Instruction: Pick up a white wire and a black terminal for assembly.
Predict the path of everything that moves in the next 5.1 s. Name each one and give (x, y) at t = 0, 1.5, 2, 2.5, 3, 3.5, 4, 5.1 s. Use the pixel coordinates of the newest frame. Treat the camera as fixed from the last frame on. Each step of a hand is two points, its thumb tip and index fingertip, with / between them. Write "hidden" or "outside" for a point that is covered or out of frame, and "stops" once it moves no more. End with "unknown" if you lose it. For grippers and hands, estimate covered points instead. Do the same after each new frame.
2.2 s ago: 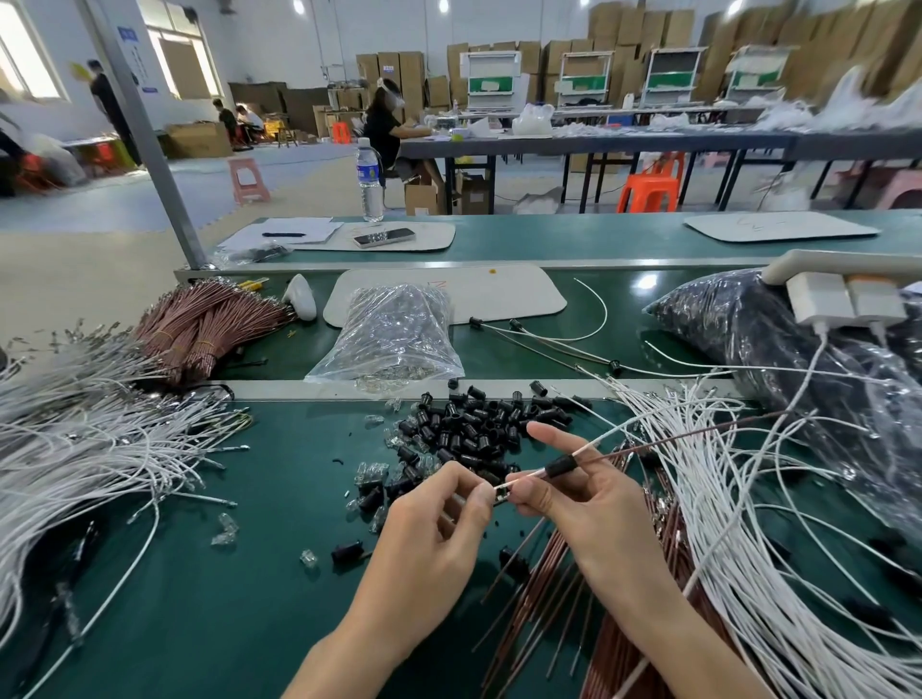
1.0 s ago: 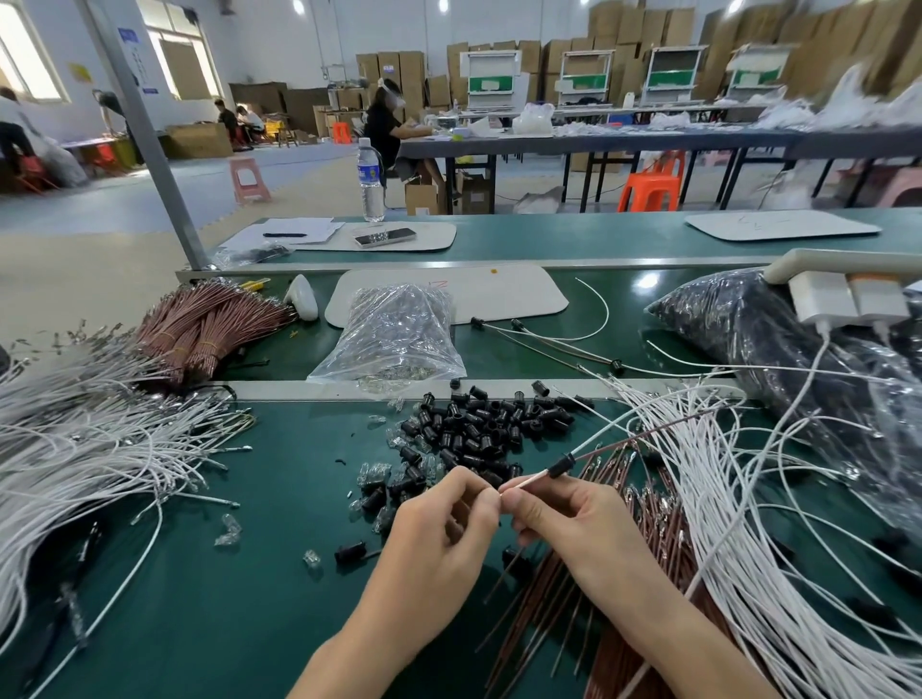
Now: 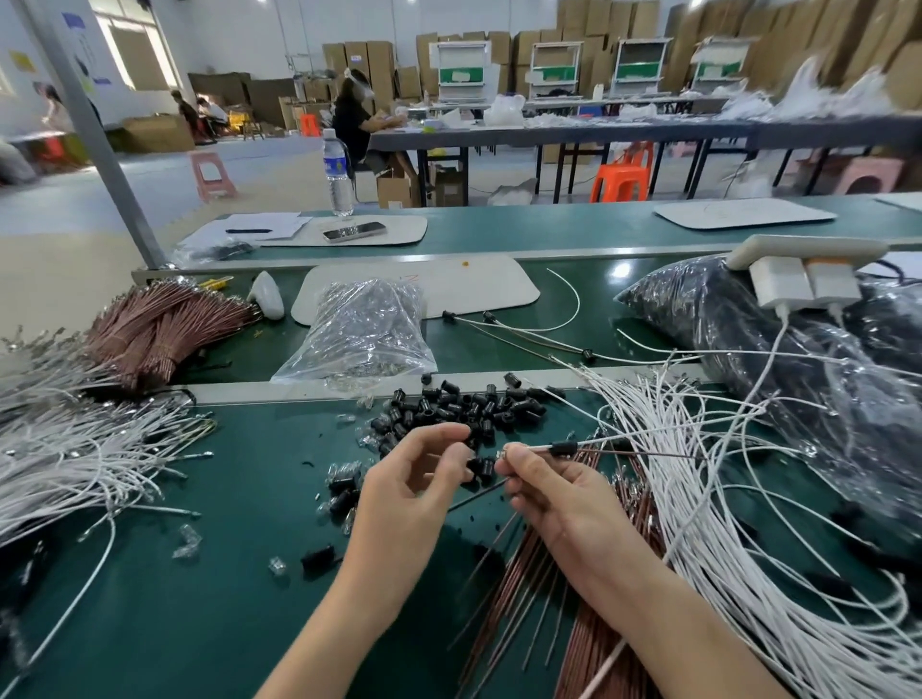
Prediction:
black terminal with white and brown wires: (565, 448) (565, 449) (567, 449) (566, 450) (559, 457) (537, 436) (545, 446) (555, 445)
small clear plastic insert: (468, 444) (490, 458) (491, 459) (493, 463) (489, 473) (462, 457) (484, 468) (491, 463)
left hand: (462, 453)/(473, 433) (480, 472)/(489, 448) (485, 472)/(494, 446) (483, 475)/(490, 453) (497, 487)/(499, 465) (469, 468)/(470, 451) (489, 479)/(491, 460) (494, 477)/(493, 460)
right hand: (509, 452)/(492, 458) (515, 451)/(494, 455) (517, 455)/(497, 456) (513, 456)/(492, 459) (507, 463)/(486, 466) (550, 431)/(520, 422) (517, 447)/(482, 447) (522, 449)/(496, 452)

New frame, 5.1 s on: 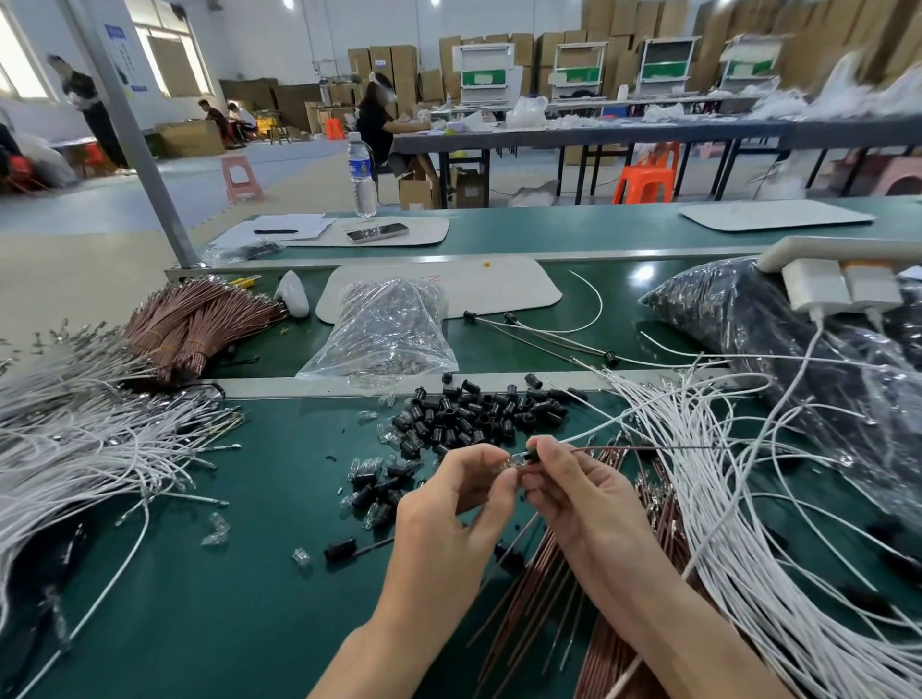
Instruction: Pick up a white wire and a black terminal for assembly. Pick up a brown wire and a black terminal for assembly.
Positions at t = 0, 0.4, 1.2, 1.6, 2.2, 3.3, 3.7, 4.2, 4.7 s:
black terminal with white and brown wires: (579, 445) (577, 445) (569, 460) (568, 460) (559, 461) (553, 461) (472, 400) (508, 283) (529, 327)
left hand: (516, 475)/(516, 458) (513, 483)/(515, 460) (505, 478)/(516, 457) (518, 477)/(512, 459) (500, 464)/(502, 456) (489, 453)/(493, 487) (348, 396)/(377, 404) (460, 273)/(459, 285) (558, 478)/(512, 505)
right hand: (545, 448)/(519, 450) (541, 448)/(512, 452) (522, 467)/(494, 470) (526, 458)/(502, 456) (523, 462)/(505, 458) (528, 464)/(504, 456) (599, 406)/(586, 384) (599, 300)/(600, 317) (630, 364)/(613, 356)

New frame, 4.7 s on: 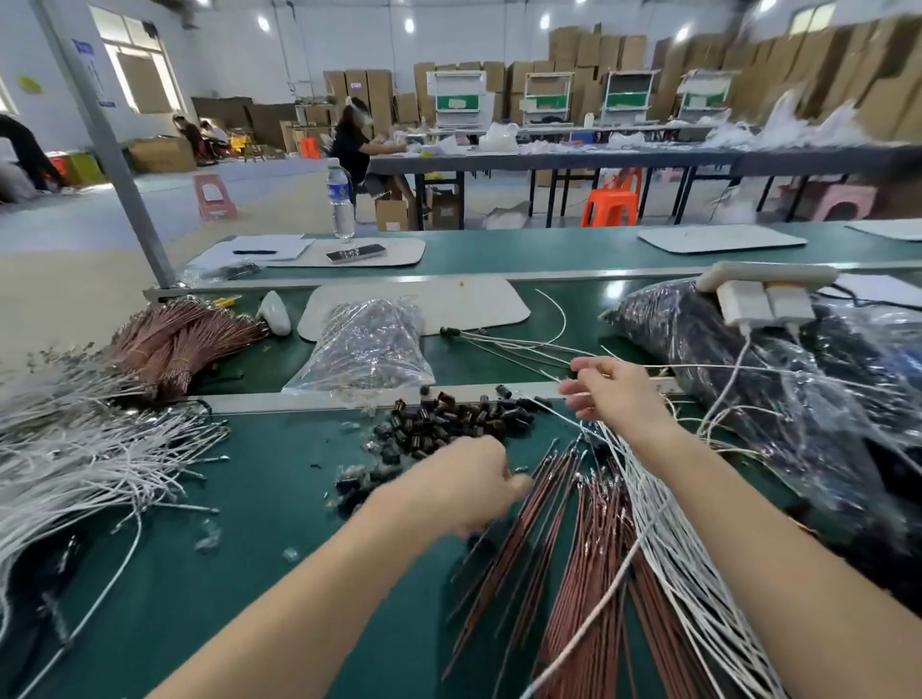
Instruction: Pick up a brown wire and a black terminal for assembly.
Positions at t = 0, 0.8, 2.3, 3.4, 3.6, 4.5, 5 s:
brown wire: (530, 473) (406, 429) (407, 441) (573, 415) (606, 407) (686, 398) (736, 414)
black terminal: hidden (526, 426) (515, 429) (557, 422) (594, 414) (668, 404) (701, 419)
left hand: (523, 474)/(483, 500) (380, 410)/(390, 413) (420, 442)/(426, 434) (457, 462)/(464, 457) (511, 499)/(511, 502) (551, 502)/(555, 494) (622, 455)/(599, 470)
right hand: (586, 373)/(571, 366) (519, 425)/(510, 399) (519, 436)/(504, 421) (552, 429)/(545, 404) (588, 418)/(585, 393) (672, 403)/(668, 379) (709, 421)/(705, 393)

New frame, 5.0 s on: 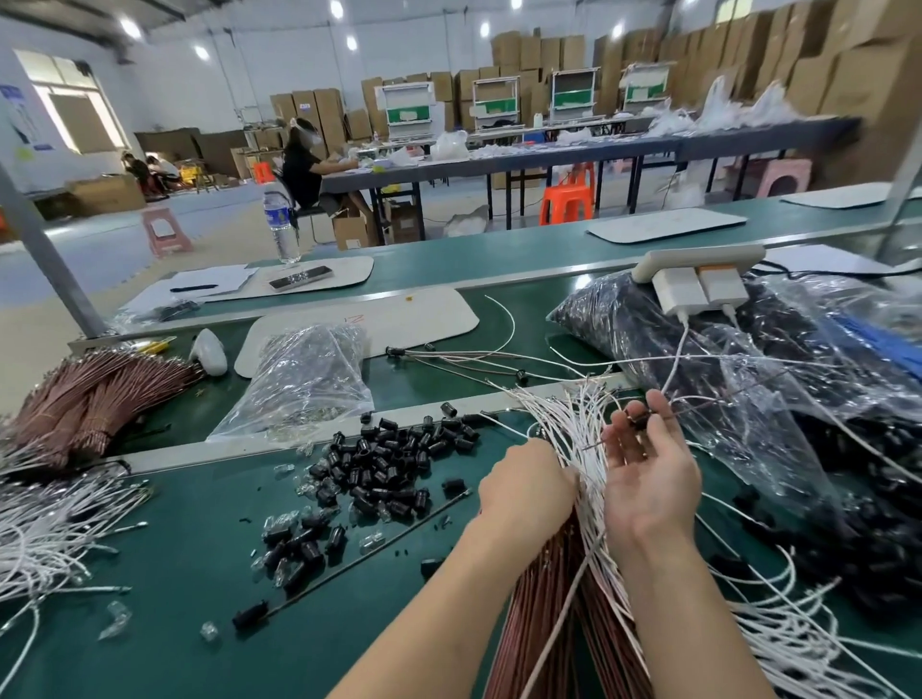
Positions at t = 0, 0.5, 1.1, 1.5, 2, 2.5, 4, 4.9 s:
brown wire: (673, 411) (652, 398) (538, 415) (532, 418) (493, 432) (466, 445) (403, 465) (490, 462)
black terminal: (640, 419) (623, 411) (510, 434) (499, 440) (463, 454) (432, 484) (326, 484) (431, 479)
white wire: hidden (506, 442) (285, 538) (278, 519) (264, 539) (257, 540) (453, 433) (517, 456)
left hand: (567, 465)/(544, 485) (474, 373)/(477, 406) (288, 517)/(279, 542) (378, 532)/(384, 524) (398, 507)/(405, 493) (403, 507)/(412, 488) (311, 500)/(316, 481) (372, 513)/(381, 507)
right hand: (648, 420)/(641, 392) (626, 408)/(619, 382) (514, 428)/(506, 411) (502, 439)/(494, 413) (471, 459)/(457, 431) (435, 472)/(424, 457) (631, 393)/(611, 390) (444, 466)/(424, 459)

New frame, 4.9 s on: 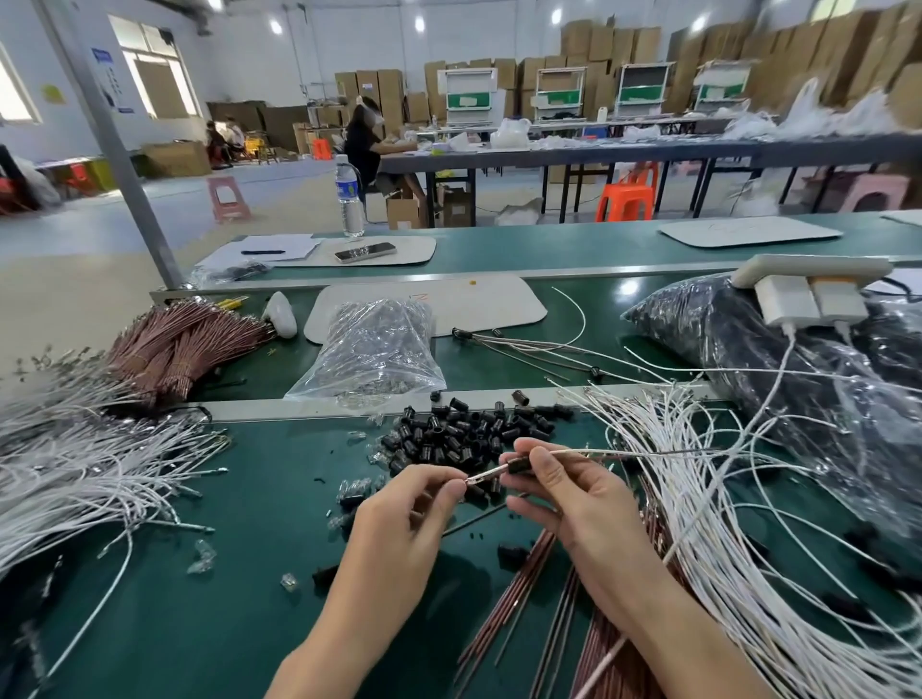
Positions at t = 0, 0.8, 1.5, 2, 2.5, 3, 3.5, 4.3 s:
white wire: (619, 453) (630, 465) (619, 473) (613, 467) (609, 460) (606, 461) (606, 459) (600, 451)
left hand: (461, 490)/(468, 486) (481, 491)/(492, 485) (474, 501)/(483, 498) (477, 495)/(488, 501) (479, 502)/(482, 506) (479, 497)/(484, 506) stops
right hand: (537, 453)/(512, 443) (496, 480)/(495, 467) (487, 494)/(487, 476) (486, 494)/(490, 477) (481, 502)/(490, 479) (486, 491)/(493, 469) (492, 492)/(494, 453) (489, 485)/(479, 492)

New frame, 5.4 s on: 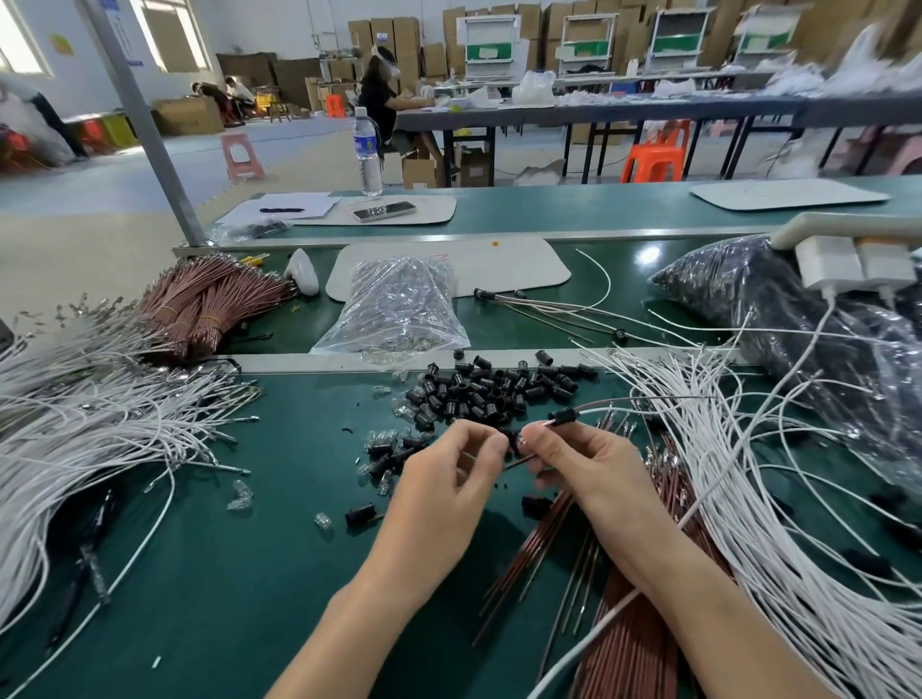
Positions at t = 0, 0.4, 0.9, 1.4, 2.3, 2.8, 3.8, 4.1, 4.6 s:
brown wire: (619, 409) (652, 407) (652, 407) (649, 407) (647, 405) (648, 407) (619, 413) stops
black terminal: (563, 417) (601, 404) (600, 405) (598, 405) (597, 405) (594, 405) (570, 415) stops
white wire: (645, 402) (681, 405) (682, 405) (678, 404) (676, 408) (675, 408) (654, 410) stops
left hand: (502, 438)/(510, 452) (408, 434)/(403, 417) (409, 435)/(417, 420) (412, 434)/(423, 429) (424, 422)/(423, 396) (477, 458)/(481, 455) (504, 438)/(524, 426) stops
right hand: (528, 426)/(515, 434) (571, 407)/(553, 410) (569, 406)/(550, 412) (567, 407)/(553, 411) (566, 407)/(551, 411) (564, 407)/(548, 414) (537, 419)/(517, 428) stops

